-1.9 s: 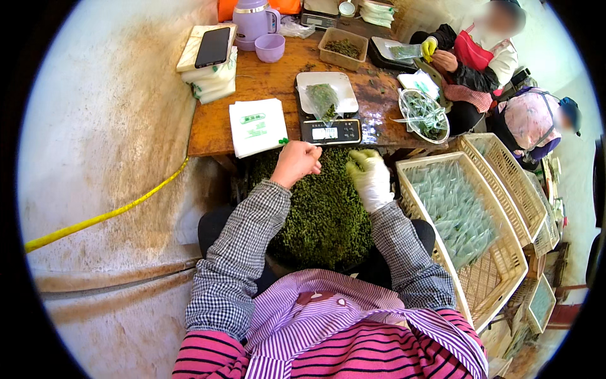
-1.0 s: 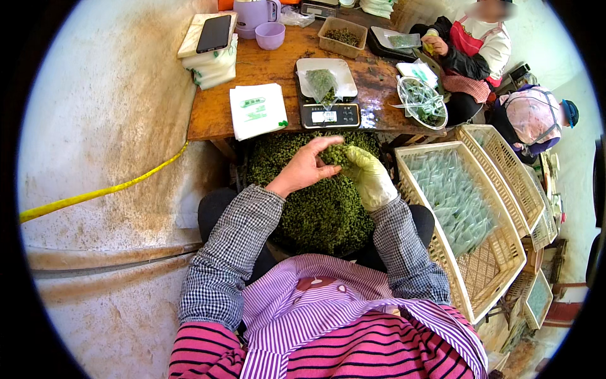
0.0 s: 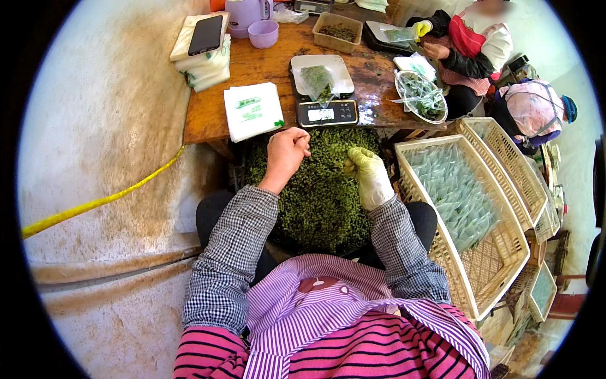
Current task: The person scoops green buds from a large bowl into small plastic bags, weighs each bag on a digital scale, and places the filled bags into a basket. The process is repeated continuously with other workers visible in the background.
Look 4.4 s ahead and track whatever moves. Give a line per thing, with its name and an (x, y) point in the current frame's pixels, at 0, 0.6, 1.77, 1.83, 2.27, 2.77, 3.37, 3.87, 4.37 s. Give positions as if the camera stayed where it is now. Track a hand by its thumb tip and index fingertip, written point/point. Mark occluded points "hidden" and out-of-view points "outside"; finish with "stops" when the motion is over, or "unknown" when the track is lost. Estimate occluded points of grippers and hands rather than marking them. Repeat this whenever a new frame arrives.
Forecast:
left hand: (308, 137)/(308, 139) (322, 153)/(321, 152) (320, 122)/(317, 127) (320, 128)/(317, 134) (313, 148)/(311, 154) (305, 120)/(307, 125) (298, 90)/(307, 94) (298, 83)/(301, 90) (315, 109)/(318, 115)
right hand: (350, 149)/(346, 151) (340, 154)/(338, 152) (336, 116)/(336, 99) (340, 126)/(340, 111) (334, 159)/(335, 152) (327, 135)/(326, 120) (303, 92)/(307, 84) (309, 83)/(310, 74) (328, 127)/(332, 120)

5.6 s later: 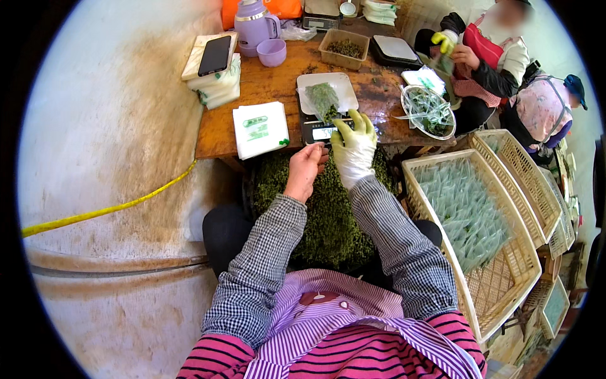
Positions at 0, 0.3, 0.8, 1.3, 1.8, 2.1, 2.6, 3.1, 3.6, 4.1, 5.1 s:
left hand: (319, 145)/(324, 145) (309, 123)/(323, 126) (307, 126)/(322, 132) (301, 118)/(324, 122) (303, 116)/(326, 122) (332, 147)/(333, 144) (313, 186)/(319, 177) (317, 181)/(320, 175) (309, 165)/(310, 170) (317, 164)/(318, 175) (319, 166)/(320, 181)
right hand: (336, 134)/(339, 122) (331, 125)/(335, 121) (340, 142)/(342, 128) (332, 126)/(337, 122) (330, 124)/(336, 119) (339, 156)/(345, 149) (329, 190)/(330, 184) (325, 184)/(323, 184) (347, 171)/(345, 170) (331, 116)/(336, 106) (329, 137)/(335, 130)

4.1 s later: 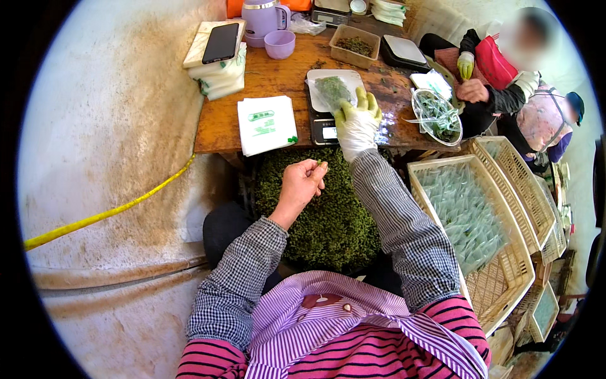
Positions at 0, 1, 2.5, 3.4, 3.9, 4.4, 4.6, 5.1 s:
small clear plastic bag of green buds: (332, 92) (332, 92) (361, 185) (443, 226) (484, 221) hidden hidden hidden
left hand: (325, 164)/(325, 175) (326, 166)/(327, 181) (350, 172)/(354, 168) (454, 207)/(451, 212) (493, 212)/(493, 214) (446, 216)/(446, 208) (397, 186)/(393, 177) (269, 133)/(264, 133)
right hand: (340, 115)/(345, 104) (336, 136)/(342, 129) (388, 193)/(382, 175) (437, 248)/(440, 225) (482, 229)/(490, 211) (491, 226)/(488, 228) (508, 238)/(504, 238) (481, 187)/(481, 177)

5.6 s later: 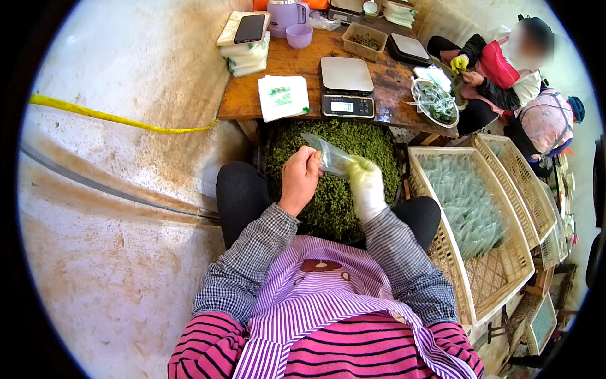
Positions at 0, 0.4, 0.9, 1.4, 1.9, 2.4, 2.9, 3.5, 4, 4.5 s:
small clear plastic bag with green print: (329, 155) (315, 190) (295, 127) (326, 118) (336, 141) (339, 140) (341, 137) (340, 131) (340, 133) (343, 137)
handful of green buds: hidden hidden hidden (365, 130) (345, 128) (344, 132) hidden hidden hidden hidden
left hand: (319, 156)/(317, 158) (323, 176)/(315, 168) (285, 121)/(279, 113) (320, 125)/(321, 121) (323, 149)/(322, 151) (330, 154)/(331, 152) (332, 152)/(330, 151) (332, 139)/(332, 135) (332, 148)/(332, 144) (334, 149)/(331, 146)
right hand: (345, 160)/(341, 157) (334, 162)/(334, 165) (335, 141)/(348, 135) (370, 129)/(371, 120) (344, 131)/(350, 119) (351, 132)/(354, 111) (357, 152)/(344, 134) (337, 175)/(341, 160) (344, 132)/(346, 114) (360, 152)/(346, 133)

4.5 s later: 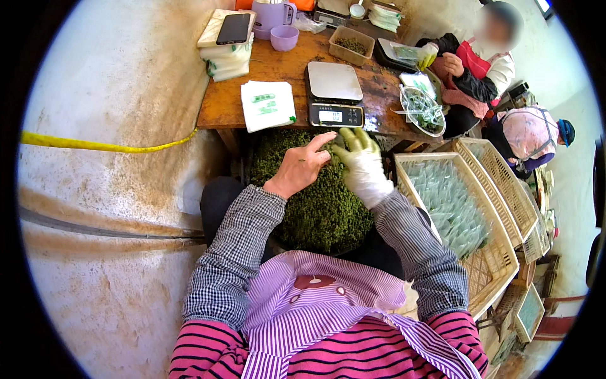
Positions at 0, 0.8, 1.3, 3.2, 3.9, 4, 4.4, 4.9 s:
small clear plastic bag with green print: (331, 150) (333, 148) (334, 157) (334, 87) (330, 86) stops
left hand: (323, 162)/(319, 159) (320, 158)/(319, 156) (326, 167)/(325, 163) (328, 113)/(326, 118) (329, 108)/(337, 112) (330, 111)/(335, 116) (321, 137)/(320, 143) (308, 155)/(309, 155)
right hand: (349, 164)/(334, 144) (357, 148)/(355, 136) (342, 166)/(333, 150) (354, 134)/(353, 133) (337, 107)/(342, 95) (337, 101)/(341, 94) (347, 153)/(349, 137) (347, 171)/(348, 167)

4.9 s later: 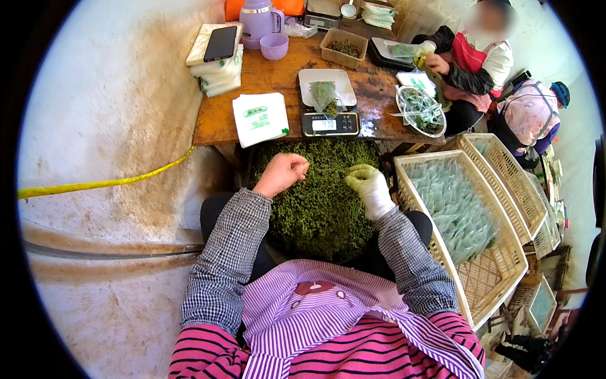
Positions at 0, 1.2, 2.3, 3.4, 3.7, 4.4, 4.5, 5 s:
left hand: (306, 166)/(308, 165) (300, 144)/(303, 145) (307, 153)/(308, 151) (307, 154)/(309, 154) (318, 157)/(321, 154) (325, 161)/(330, 165) (323, 159)/(328, 164) (324, 167)/(327, 173)
right hand: (347, 180)/(348, 176) (340, 154)/(341, 147) (330, 105)/(333, 98) (353, 171)/(352, 167) (358, 159)/(352, 158) (341, 120)/(344, 117) (333, 108)/(337, 103) (332, 164)/(331, 154)

